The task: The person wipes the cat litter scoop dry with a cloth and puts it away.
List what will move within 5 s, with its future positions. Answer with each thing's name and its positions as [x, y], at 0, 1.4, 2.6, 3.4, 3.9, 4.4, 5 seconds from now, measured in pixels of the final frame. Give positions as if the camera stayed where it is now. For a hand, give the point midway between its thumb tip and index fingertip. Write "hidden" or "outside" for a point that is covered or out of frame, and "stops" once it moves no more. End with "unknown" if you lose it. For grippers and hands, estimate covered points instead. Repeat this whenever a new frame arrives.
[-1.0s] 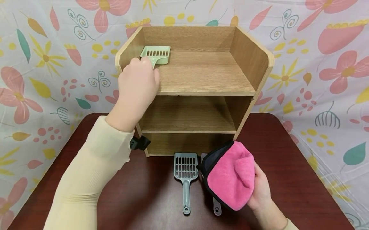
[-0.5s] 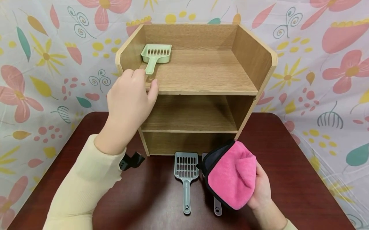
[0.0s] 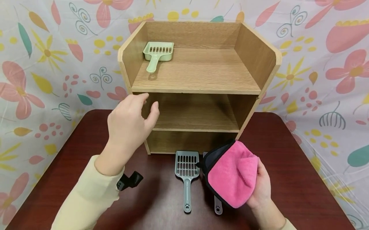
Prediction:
light blue litter scoop: [187, 171] [187, 171] [187, 171] [184, 161] [182, 159] [182, 157] [198, 164]
left hand: [157, 99] [179, 157] [189, 187] [180, 174] [176, 168] [170, 166] [186, 169]

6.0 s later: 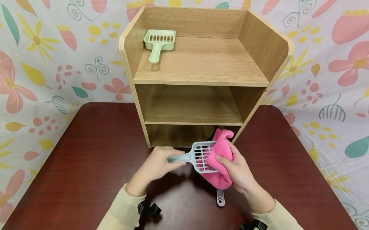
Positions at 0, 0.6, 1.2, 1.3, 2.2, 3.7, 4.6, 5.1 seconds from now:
light blue litter scoop: [199, 157] [201, 158] [202, 164] [202, 165] [208, 179] [200, 152] [200, 143] [204, 139]
pink and black cloth: [221, 160] [225, 157] [219, 153] [215, 155] [207, 160] [224, 147] [224, 149] [223, 149]
left hand: [191, 159] [186, 160] [186, 164] [187, 164] [192, 168] [185, 153] [184, 147] [190, 149]
right hand: [225, 147] [229, 146] [221, 149] [218, 150] [212, 162] [227, 142] [232, 141] [231, 143]

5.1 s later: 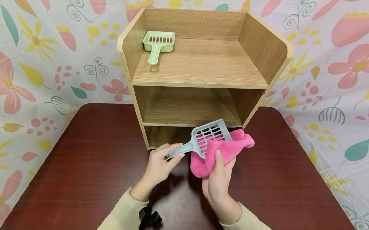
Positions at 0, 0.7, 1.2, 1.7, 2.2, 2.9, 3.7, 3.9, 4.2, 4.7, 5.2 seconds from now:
light blue litter scoop: [202, 141] [203, 140] [202, 140] [203, 139] [202, 141] [194, 143] [191, 144] [189, 149] [192, 155] [188, 157] [193, 157]
pink and black cloth: [221, 151] [225, 149] [223, 149] [217, 153] [222, 149] [222, 144] [224, 143] [227, 141] [210, 144] [205, 150] [212, 152]
left hand: [189, 150] [190, 153] [189, 152] [191, 153] [190, 153] [179, 151] [176, 152] [174, 153] [177, 156] [182, 157] [182, 158]
right hand: [230, 145] [236, 141] [231, 142] [224, 145] [228, 142] [221, 141] [226, 138] [227, 139] [217, 147] [210, 158] [218, 160]

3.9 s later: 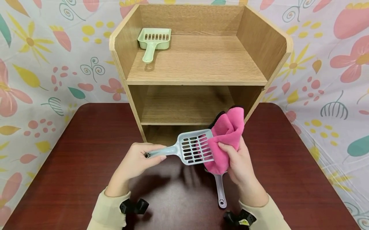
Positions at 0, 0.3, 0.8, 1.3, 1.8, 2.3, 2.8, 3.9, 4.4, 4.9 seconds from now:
light blue litter scoop: [188, 148] [191, 154] [187, 156] [192, 157] [189, 157] [193, 157] [190, 157] [194, 156] [193, 158] [195, 155]
pink and black cloth: [226, 139] [208, 143] [204, 149] [211, 151] [206, 152] [213, 152] [206, 156] [210, 152] [207, 155] [209, 152]
left hand: [172, 153] [175, 156] [180, 157] [181, 157] [182, 158] [181, 157] [183, 159] [184, 157] [186, 158] [184, 156]
right hand: [226, 137] [216, 146] [209, 157] [218, 159] [212, 160] [222, 159] [213, 163] [218, 158] [214, 161] [218, 159]

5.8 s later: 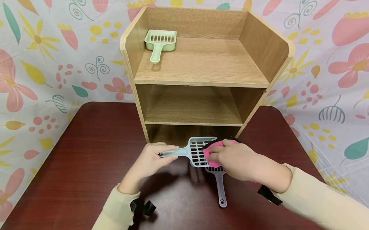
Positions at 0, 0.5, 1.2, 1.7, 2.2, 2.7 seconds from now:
pink and black cloth: [215, 152] [209, 153] [213, 153] [221, 146] [213, 148] [210, 149]
right hand: [223, 159] [216, 162] [218, 161] [228, 157] [217, 156] [213, 156]

